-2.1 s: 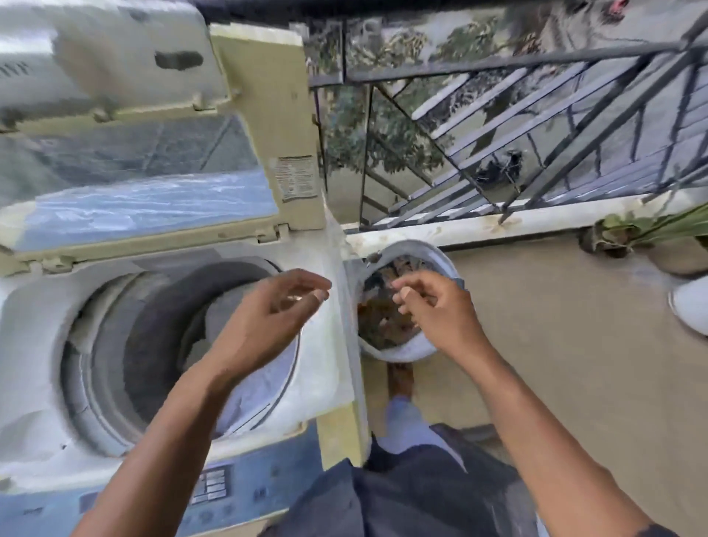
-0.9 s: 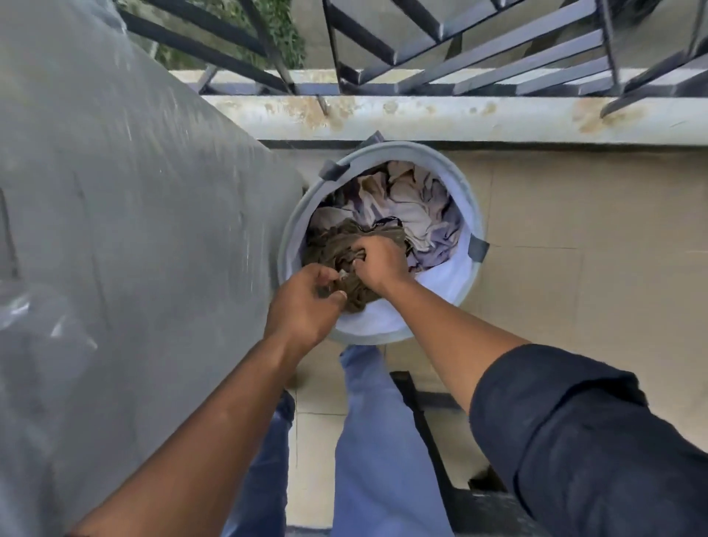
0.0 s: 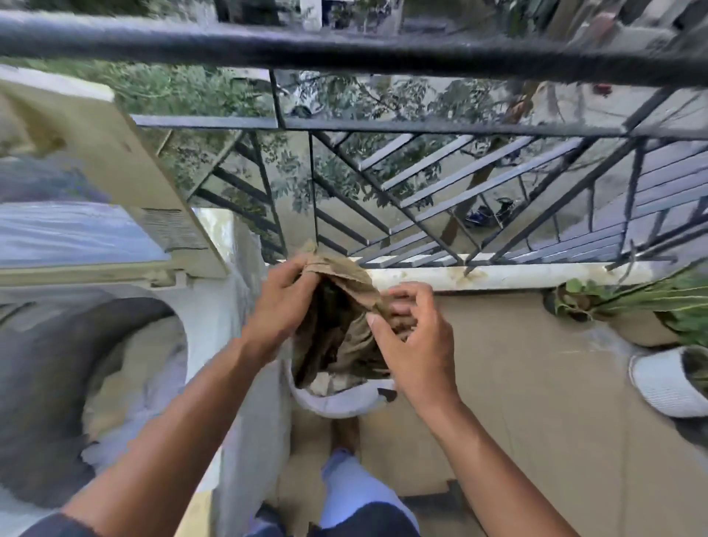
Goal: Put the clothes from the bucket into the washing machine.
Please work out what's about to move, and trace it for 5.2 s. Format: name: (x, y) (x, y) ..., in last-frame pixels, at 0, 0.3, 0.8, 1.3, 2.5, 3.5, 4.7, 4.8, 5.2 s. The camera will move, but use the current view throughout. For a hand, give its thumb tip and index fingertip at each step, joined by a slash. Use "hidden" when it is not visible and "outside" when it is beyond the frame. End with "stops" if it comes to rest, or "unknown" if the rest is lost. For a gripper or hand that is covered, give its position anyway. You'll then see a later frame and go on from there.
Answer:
olive-brown shorts: (341, 321) (341, 274) (190, 277) outside (113, 348) (109, 391) stops
purple, beige and orange patterned sheet: (330, 383) (330, 383) (330, 383) (330, 383) (330, 383) (330, 383) (330, 383) (351, 311) (351, 298)
left hand: (316, 268)/(339, 271) (267, 189)/(309, 202) outside outside outside (110, 400)/(135, 387) (333, 350)/(340, 349) (331, 353)/(338, 349) (327, 344)/(335, 337)
right hand: (370, 317)/(391, 294) (375, 363)/(440, 318) (278, 336)/(287, 304) outside (58, 374)/(16, 357) (211, 384)/(201, 364) (360, 342)/(358, 332) (360, 342)/(355, 327) (357, 336)/(354, 334)

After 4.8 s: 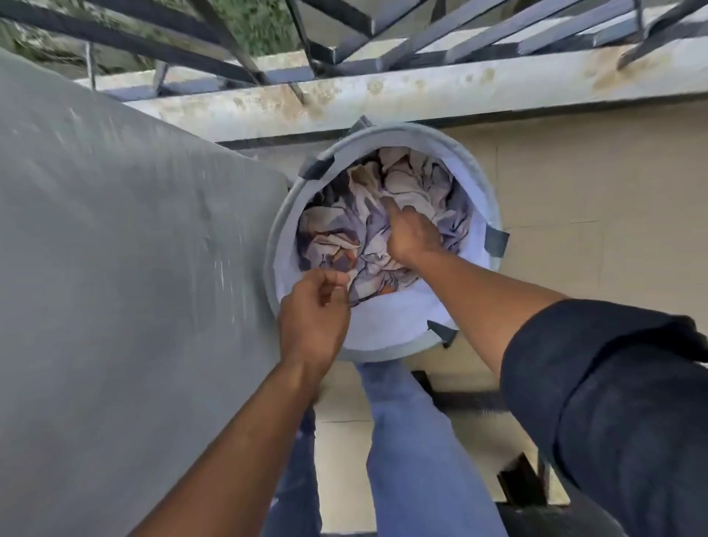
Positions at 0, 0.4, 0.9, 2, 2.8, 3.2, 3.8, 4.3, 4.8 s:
purple, beige and orange patterned sheet: (374, 221) (366, 207) hidden hidden hidden hidden hidden hidden hidden
left hand: (338, 289)/(350, 282) (323, 285)/(339, 278) (331, 328)/(342, 237) unknown
right hand: (397, 236)/(389, 204) (392, 239)/(385, 237) outside unknown

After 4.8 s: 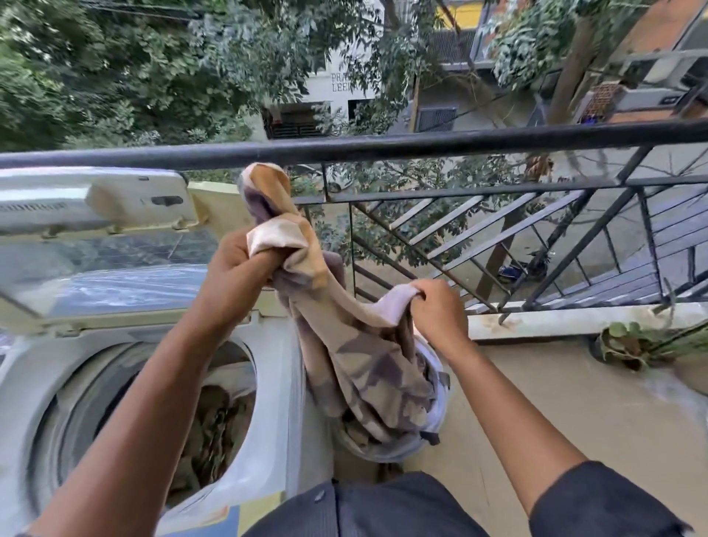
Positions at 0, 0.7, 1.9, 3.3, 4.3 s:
purple, beige and orange patterned sheet: (348, 338) (366, 341) (360, 338) (360, 333) (369, 318)
left hand: (285, 249)/(309, 244) (324, 289)/(352, 265) (341, 290)/(340, 277) (353, 283)/(343, 266) (348, 280)/(338, 260)
right hand: (417, 301)/(403, 302) (392, 274)/(378, 247) (371, 267)/(343, 252) (360, 260)/(336, 248) (432, 200)/(404, 214)

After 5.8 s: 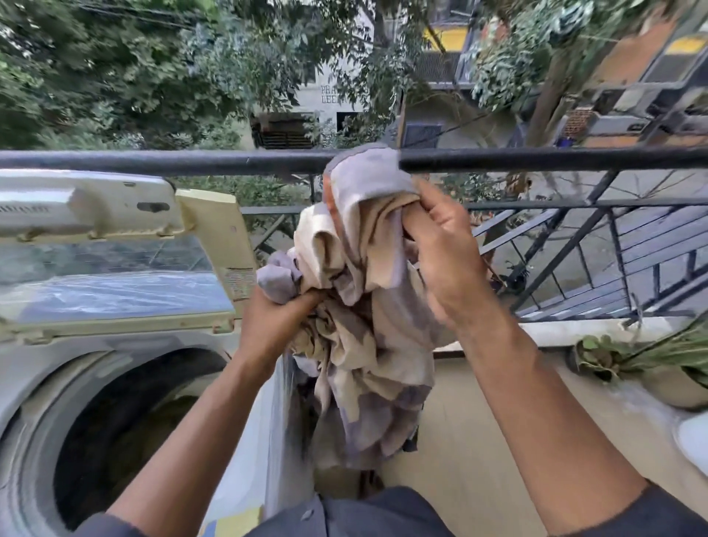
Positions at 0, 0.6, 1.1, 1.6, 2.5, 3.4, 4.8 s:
purple, beige and orange patterned sheet: (365, 316) (338, 337) (340, 319) (353, 323) (339, 317) (350, 308) (374, 300)
left hand: (327, 289)/(315, 271) (299, 274)/(293, 268) (302, 254)/(298, 259) (340, 294)/(341, 303) (310, 268)/(304, 264) (342, 277)/(338, 264) (343, 286)/(321, 278)
right hand: (394, 203)/(375, 188) (399, 300)/(388, 282) (403, 362)/(394, 363) (391, 239)/(366, 231) (383, 383)/(385, 370) (396, 245)/(381, 261) (475, 276)/(459, 280)

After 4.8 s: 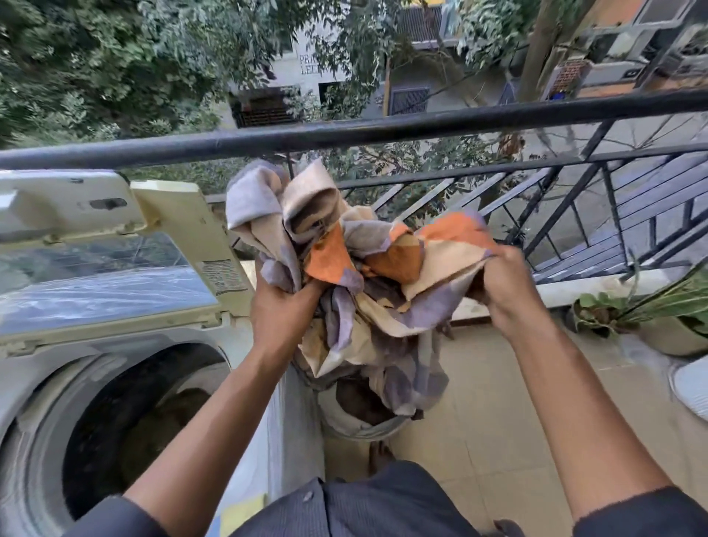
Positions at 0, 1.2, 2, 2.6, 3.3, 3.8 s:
purple, beige and orange patterned sheet: (360, 282) (340, 265) (334, 253) (351, 272) (332, 250) (326, 224)
left hand: (324, 271)/(303, 264) (342, 283)/(309, 238) (331, 252)/(274, 211) (345, 282)/(306, 229) (333, 250)/(284, 217) (308, 221)/(284, 205)
right hand: (463, 248)/(447, 254) (407, 254)/(386, 249) (431, 317)/(436, 315) (373, 252)/(351, 247) (415, 229)/(379, 221) (387, 367)/(396, 349)

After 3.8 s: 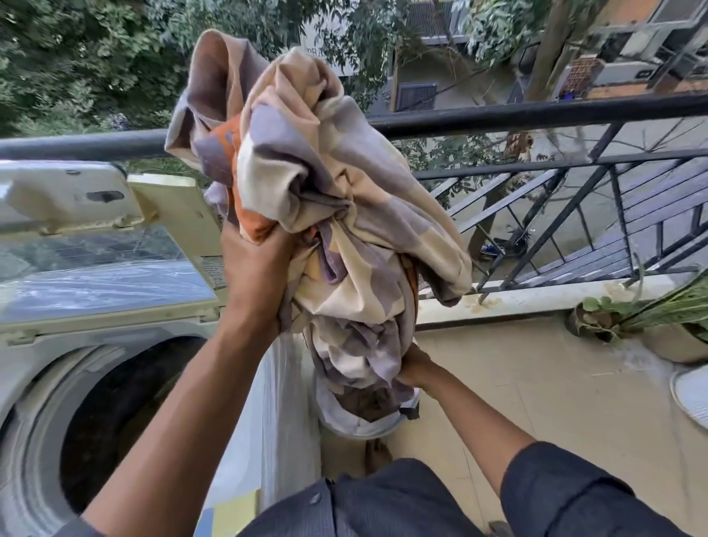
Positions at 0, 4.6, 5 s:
purple, beige and orange patterned sheet: (326, 221) hidden (76, 439)

